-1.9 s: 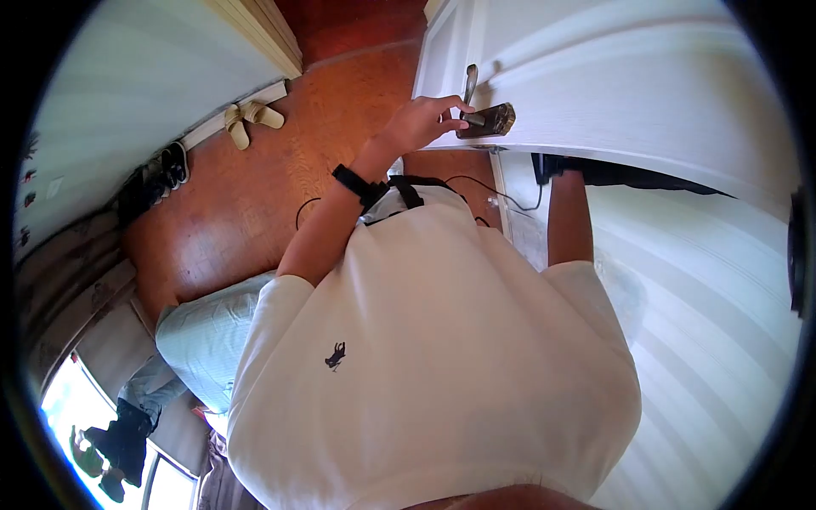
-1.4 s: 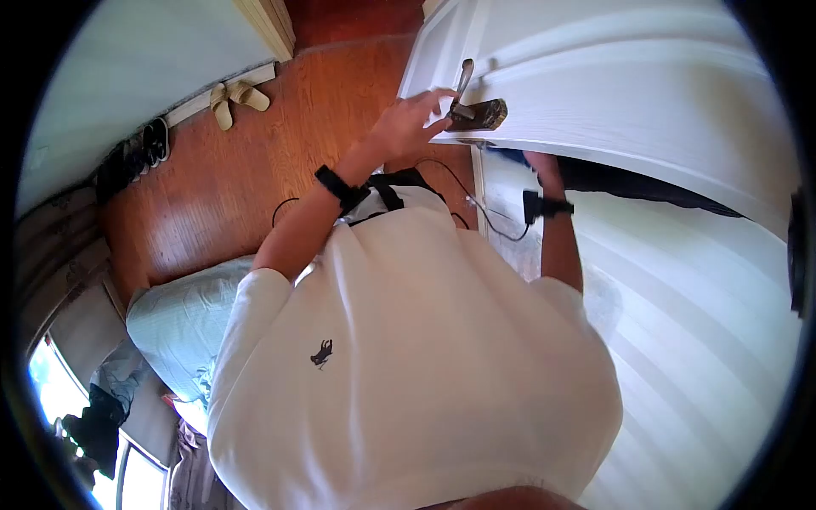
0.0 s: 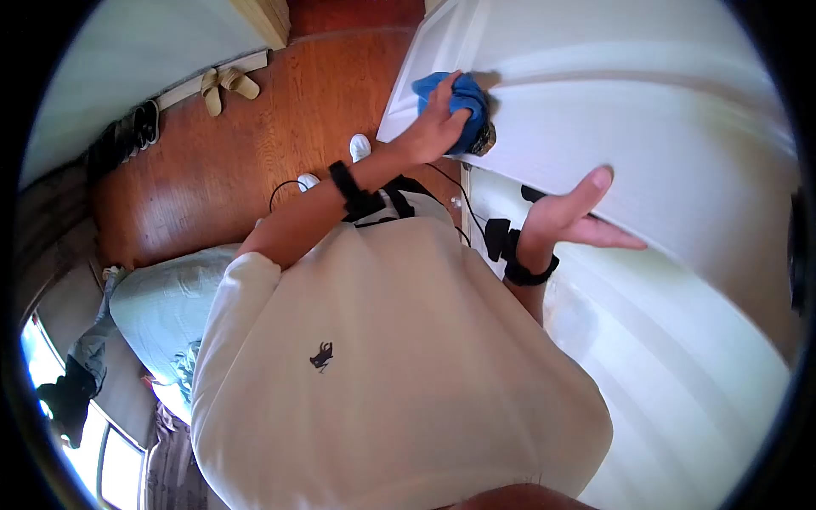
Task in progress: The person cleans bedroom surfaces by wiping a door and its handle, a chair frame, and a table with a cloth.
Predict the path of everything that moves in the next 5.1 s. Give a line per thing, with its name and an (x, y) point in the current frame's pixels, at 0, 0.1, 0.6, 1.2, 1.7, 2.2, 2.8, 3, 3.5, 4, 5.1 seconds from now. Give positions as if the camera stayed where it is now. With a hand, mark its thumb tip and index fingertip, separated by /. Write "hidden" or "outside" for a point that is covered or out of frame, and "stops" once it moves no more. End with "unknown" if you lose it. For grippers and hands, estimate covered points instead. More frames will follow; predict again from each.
blue cloth: (459, 105) (475, 105) (536, 161) (560, 149) (636, 211) (630, 185) (471, 210) (534, 211) (557, 146) (572, 157) (547, 160)
white door with metal handle: (574, 76) (559, 73) (641, 189) (654, 174) (684, 165) (690, 111) (667, 108) (662, 96) (694, 119) (684, 103) (606, 91)
left hand: (466, 113)/(460, 72) (476, 105)/(474, 65) (553, 153)/(531, 132) (568, 148)/(540, 124) (612, 213)/(650, 183) (624, 191)/(643, 155) (458, 208)/(466, 178) (542, 227)/(524, 179) (573, 120)/(543, 79) (569, 171)/(587, 124) (569, 158)/(566, 155)
right hand: (602, 162)/(668, 209) (585, 176)/(645, 219) (642, 292)/(676, 344) (678, 321)/(709, 335) (693, 334)/(724, 335) (716, 322)/(727, 321) (718, 324)/(734, 330) (719, 322)/(741, 331) (722, 326)/(748, 329) (700, 313)/(736, 342) (654, 272)/(653, 293)

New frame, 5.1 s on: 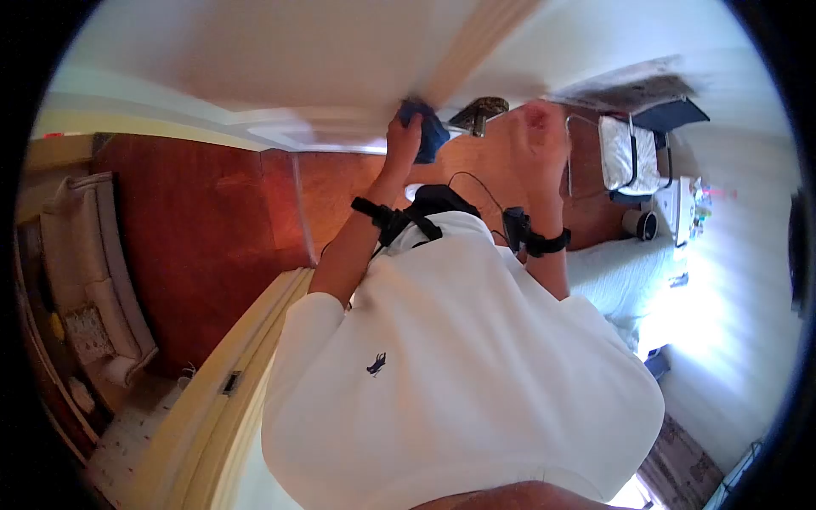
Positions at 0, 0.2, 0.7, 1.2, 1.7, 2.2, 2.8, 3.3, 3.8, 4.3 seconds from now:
blue cloth: (425, 130) (433, 142) (412, 135) (338, 127) (415, 111) (294, 114) (389, 120) (348, 103) (461, 94) (401, 70)
white door with metal handle: (344, 70) (344, 74) (325, 93) (308, 73) (308, 73) (308, 73) (308, 73) (326, 10) (293, 14) (210, 32)
left hand: (421, 113)/(417, 108) (419, 123)/(420, 117) (406, 119)/(395, 122) (343, 112)/(337, 122) (398, 125)/(399, 104) (302, 143)/(306, 122) (449, 144)/(460, 105) (445, 96)/(460, 62) (453, 78)/(455, 51) (392, 92)/(396, 79)
right hand: (519, 110)/(537, 104) (477, 151)/(480, 142) (434, 141)/(432, 124) (424, 155)/(420, 141) (406, 120)/(416, 106) (297, 126)/(299, 115) (407, 117)/(412, 107) (335, 121)/(338, 107) (465, 89)/(479, 72) (415, 63)/(427, 46)

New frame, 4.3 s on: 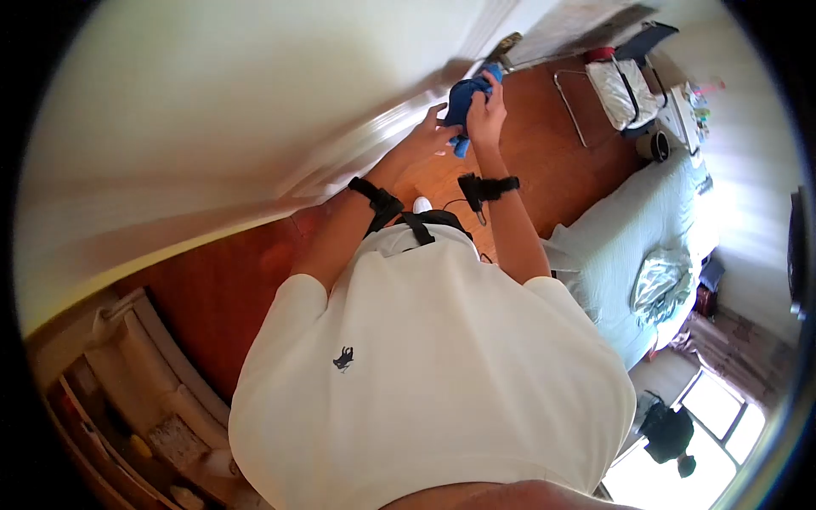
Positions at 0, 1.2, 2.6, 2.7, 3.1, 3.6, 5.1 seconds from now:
blue cloth: (467, 102) (295, 183) (137, 215) (139, 199) (256, 192) (319, 176) (363, 130)
left hand: (464, 124)/(452, 108) (288, 184)/(311, 187) (184, 239)/(166, 224) (188, 237)/(169, 222) (279, 206)/(271, 196) (333, 190)/(323, 186) (361, 143)/(351, 138)
right hand: (478, 93)/(481, 73) (307, 194)/(293, 175) (172, 245)/(123, 213) (175, 240)/(136, 213) (268, 211)/(252, 201) (345, 174)/(335, 164) (395, 149)/(390, 133)

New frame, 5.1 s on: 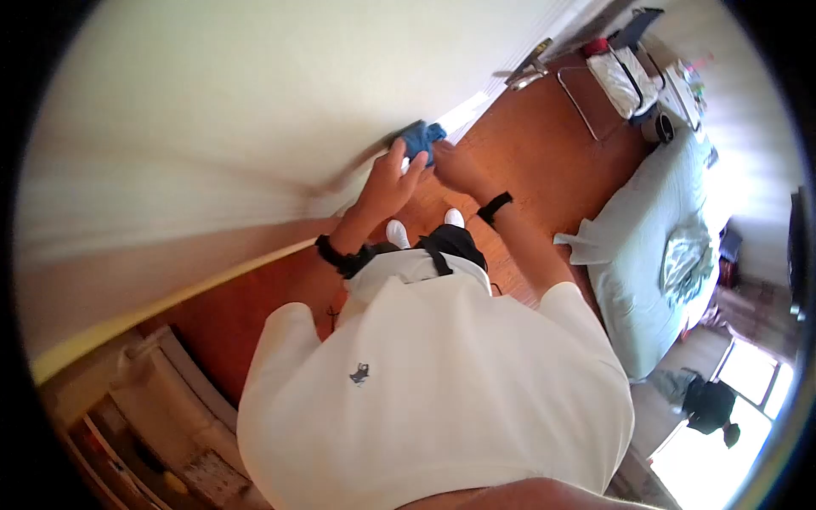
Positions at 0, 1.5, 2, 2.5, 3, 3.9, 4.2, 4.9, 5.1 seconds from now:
blue cloth: (418, 142) (598, 64) (674, 56) (665, 60) (645, 61) (652, 89) (630, 60) (642, 92) (637, 77)
left hand: (432, 151)/(417, 148) (605, 54)/(579, 45) (671, 62)/(656, 43) (645, 58)/(643, 50) (637, 54)/(635, 48) (644, 77)/(643, 75) (628, 53)/(627, 52) (641, 80)/(635, 76) (631, 67)/(630, 66)
right hand: (446, 158)/(438, 144) (622, 101)/(609, 104) (680, 64)/(681, 56) (681, 52)/(680, 55) (657, 74)/(655, 66) (655, 94)/(658, 99) (631, 66)/(632, 66) (644, 103)/(644, 104) (643, 86)/(644, 88)

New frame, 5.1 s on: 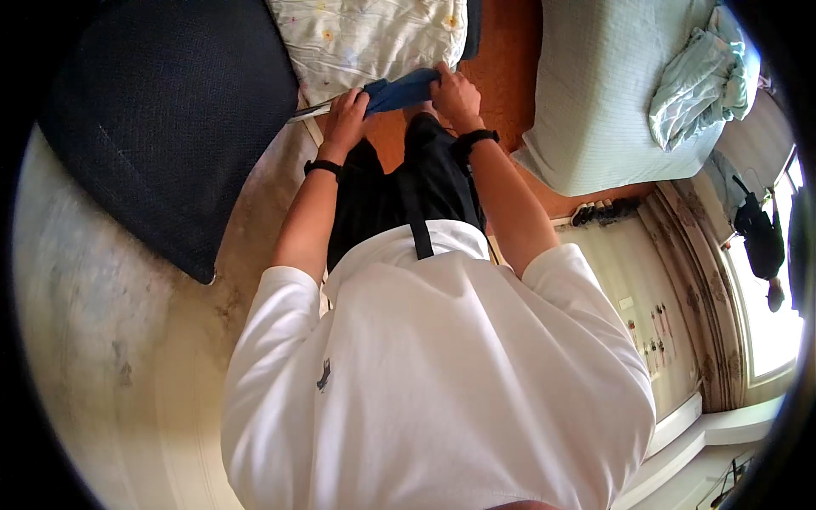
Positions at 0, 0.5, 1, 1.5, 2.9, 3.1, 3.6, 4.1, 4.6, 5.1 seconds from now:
blue cloth: (400, 92) (373, 89) (414, 85) (377, 88) (429, 78) (393, 79) (376, 97) (569, 155) (662, 241) (642, 202)
left hand: (371, 107)/(363, 94) (360, 92)/(363, 71) (370, 104)/(380, 87) (357, 105)/(351, 84) (391, 91)/(393, 71) (358, 101)/(359, 84) (343, 100)/(342, 89) (538, 106)/(533, 80) (651, 238)/(675, 228) (668, 225)/(665, 172)
right hand: (430, 82)/(434, 65) (406, 98)/(405, 78) (440, 96)/(438, 74) (410, 97)/(402, 78) (466, 72)/(467, 63) (425, 82)/(431, 79) (405, 93)/(409, 84) (606, 215)/(626, 193) (675, 249)/(681, 224) (654, 199)/(645, 174)

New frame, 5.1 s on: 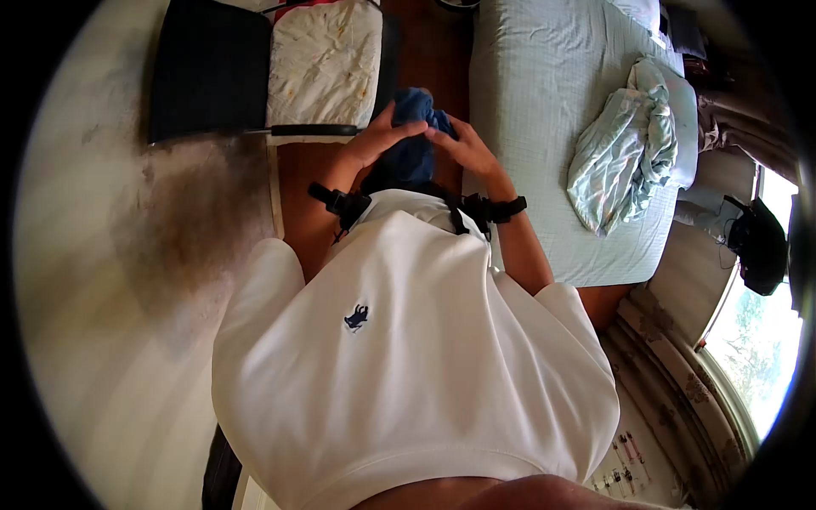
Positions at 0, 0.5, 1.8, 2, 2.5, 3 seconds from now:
blue cloth: (412, 131) outside outside outside outside outside
left hand: (425, 122)/(421, 95) outside outside outside outside outside
right hand: (431, 131)/(429, 125) (532, 6)/outside outside outside outside outside

